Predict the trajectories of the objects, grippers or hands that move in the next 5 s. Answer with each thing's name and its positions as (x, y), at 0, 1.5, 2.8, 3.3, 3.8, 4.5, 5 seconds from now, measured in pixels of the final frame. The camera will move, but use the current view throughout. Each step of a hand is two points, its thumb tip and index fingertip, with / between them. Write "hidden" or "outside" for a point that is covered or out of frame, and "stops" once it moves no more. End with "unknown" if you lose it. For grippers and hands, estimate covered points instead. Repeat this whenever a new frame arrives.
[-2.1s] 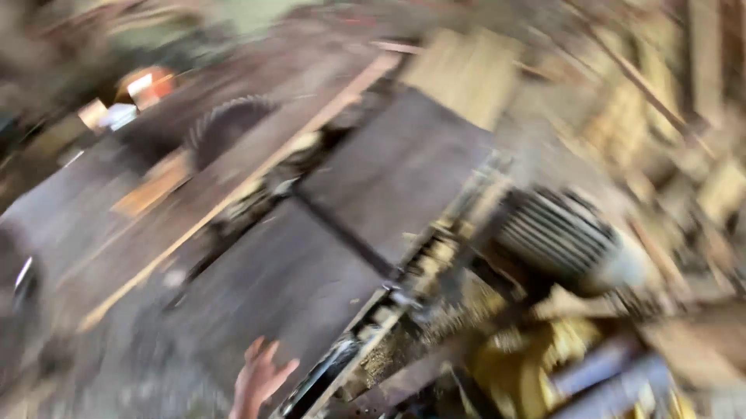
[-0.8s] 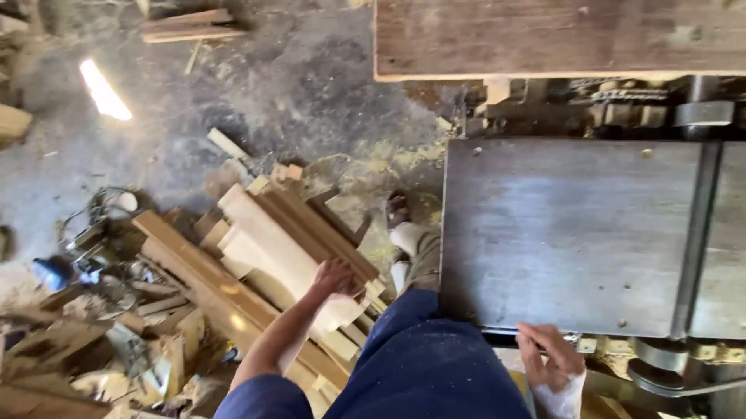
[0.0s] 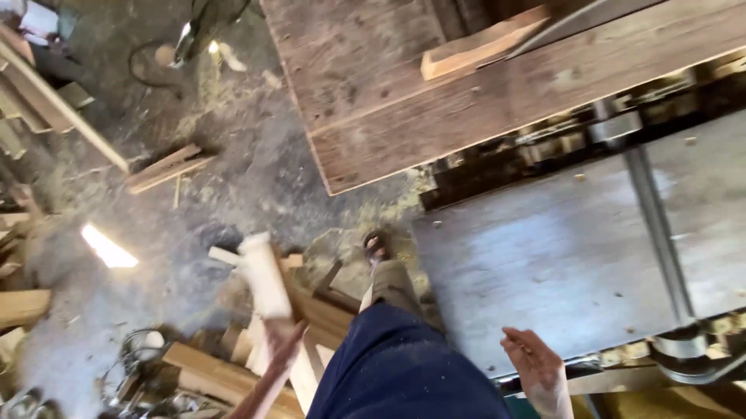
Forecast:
pale wooden board with tenon ends: (268, 285) (319, 178) (302, 141) (321, 145) (362, 135) (406, 109) (417, 100)
left hand: (304, 321)/(266, 327) (213, 209)/(227, 192) (203, 145)/(232, 136) (231, 145)/(258, 141) (282, 149)/(297, 140) (325, 121)/(337, 112) (340, 103)/(354, 96)
right hand: (529, 346)/(513, 317) (331, 186)/(360, 154) (308, 174)/(328, 153) (327, 176)/(354, 161) (356, 141)/(394, 145) (411, 110)/(443, 121) (429, 104)/(460, 115)

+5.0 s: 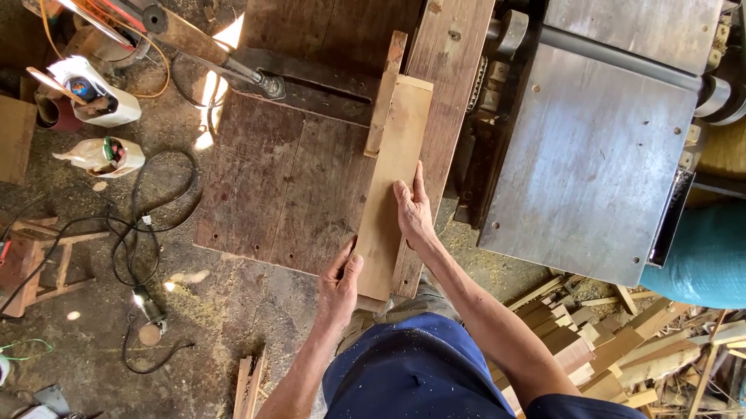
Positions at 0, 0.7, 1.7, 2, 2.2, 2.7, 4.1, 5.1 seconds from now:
pale wooden board with tenon ends: (392, 189) (395, 185) (395, 186) (380, 251) (400, 226) (413, 290) (392, 188) (352, 307)
left hand: (358, 257)/(355, 238) (357, 250)/(358, 228) (357, 252)/(357, 228) (346, 329)/(340, 295) (347, 328)/(341, 292) (357, 306)/(348, 274) (362, 240)/(359, 219) (301, 312)/(334, 279)
right hand: (399, 179)/(421, 158) (404, 168)/(426, 148) (406, 163)/(425, 147) (379, 243)/(406, 228) (382, 285)/(391, 240) (385, 356)/(378, 341) (403, 161)/(426, 143) (398, 262)/(393, 247)

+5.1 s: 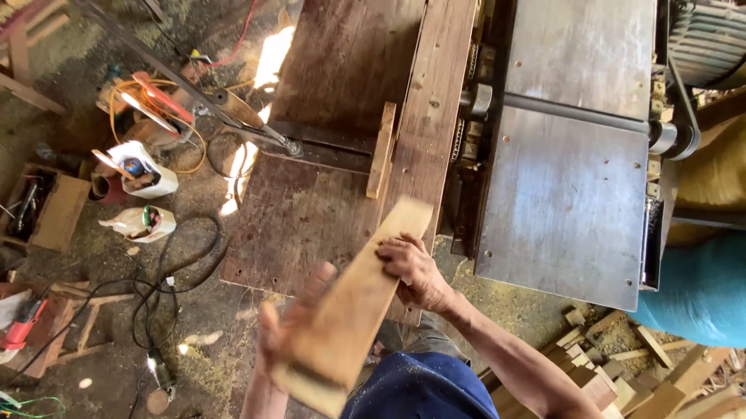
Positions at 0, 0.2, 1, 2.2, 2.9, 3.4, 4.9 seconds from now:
pale wooden board with tenon ends: (356, 303) (384, 274) (387, 222) (389, 228) (376, 386) outside outside
left hand: (313, 292)/(340, 275) (368, 322)/(363, 283) (369, 270)/(364, 246) (372, 275)/(365, 251) (328, 397)/(331, 373) outside outside/(418, 409)
right hand: (395, 272)/(389, 255) (410, 272)/(390, 243) (387, 230)/(408, 212) (389, 232)/(403, 218) outside/(350, 390) outside outside

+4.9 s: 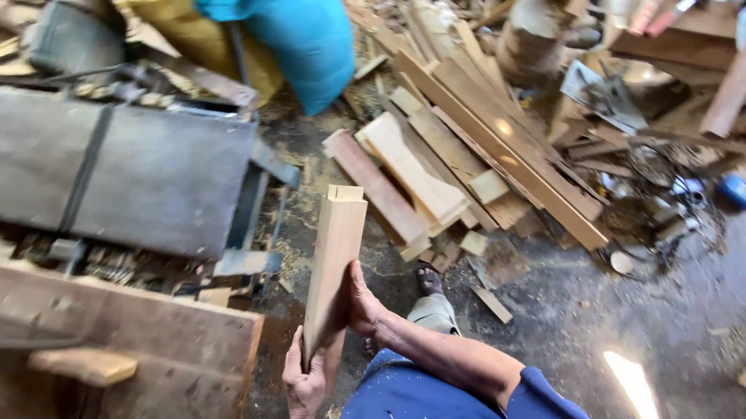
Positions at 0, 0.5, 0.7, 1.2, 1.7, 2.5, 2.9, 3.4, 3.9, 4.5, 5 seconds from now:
pale wooden board with tenon ends: (333, 274) (382, 226) (385, 221) (291, 233) (215, 151) (203, 139) stops
reddish wooden board with tenon ends: (375, 189) (375, 189) (375, 189) (375, 189) (375, 189) (369, 177) (314, 168) (215, 219) (191, 263) (197, 379) (185, 364)
left hand: (320, 349)/(299, 328) (362, 273)/(354, 261) (361, 282)/(349, 268) (287, 316)/(272, 299) (258, 322)/(251, 310) (280, 337)/(277, 323) (277, 311)/(273, 294) (233, 322)/(195, 315) (247, 350)/(205, 357) outside/(267, 412) (218, 398)/(220, 400)
right hand: (360, 266)/(325, 273) (388, 242)/(385, 229) (371, 252)/(375, 258) (277, 248)/(295, 237) (196, 158)/(227, 143) (369, 213)/(394, 183) (316, 219)/(315, 213) (217, 186)/(195, 226) (172, 251)/(169, 278) (179, 369)/(184, 380) (181, 368)/(186, 336)

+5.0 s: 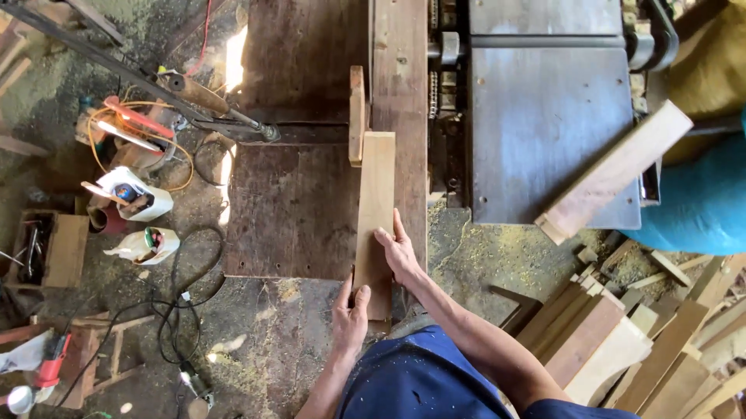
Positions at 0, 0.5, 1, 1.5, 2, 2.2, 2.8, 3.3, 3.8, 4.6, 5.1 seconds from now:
reddish wooden board with tenon ends: (375, 223) (395, 249) (383, 269) (384, 221) (388, 211) (389, 209) (389, 201) (388, 196) (386, 164) (387, 218) (389, 207)
left hand: (365, 288)/(352, 274) (357, 311)/(349, 284) (345, 333)/(342, 307) (366, 278)/(353, 266) (368, 260)/(356, 246) (367, 253)/(356, 239) (365, 236)/(356, 220) (365, 226)/(355, 211) (356, 256)/(355, 234) (371, 246)/(356, 223) (369, 226)/(358, 209)
right hand: (378, 230)/(396, 209) (397, 215)/(417, 193) (408, 181)/(406, 183) (380, 197)/(397, 185) (380, 177)/(399, 167) (381, 172)/(400, 163) (382, 157)/(400, 150) (382, 154)/(400, 145) (391, 197)/(396, 176) (382, 194)/(400, 175) (384, 180)/(401, 162)

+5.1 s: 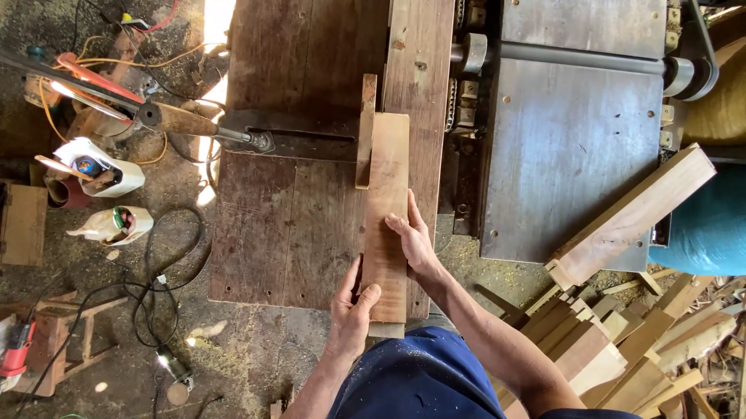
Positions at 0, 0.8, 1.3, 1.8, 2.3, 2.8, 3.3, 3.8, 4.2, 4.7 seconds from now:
reddish wooden board with tenon ends: (387, 222) (387, 213) (394, 270) (421, 336) (476, 341) (683, 257) (681, 224) (674, 213) (664, 203) (670, 203)
left hand: (376, 286)/(362, 256) (377, 276)/(362, 247) (363, 359)/(352, 314) (377, 361)/(375, 327) (410, 404)/(404, 355) (602, 329)/(603, 272) (644, 275)/(644, 234) (633, 241)/(621, 218) (613, 258)/(616, 210) (600, 263)/(605, 216)
right hand: (391, 217)/(410, 191) (392, 208)/(411, 184) (398, 300)/(403, 276) (414, 406)/(420, 363) (477, 378)/(474, 321) (617, 278)/(617, 270) (625, 264)/(624, 260) (641, 250)/(640, 249) (640, 250)/(637, 251) (628, 247)/(635, 243)

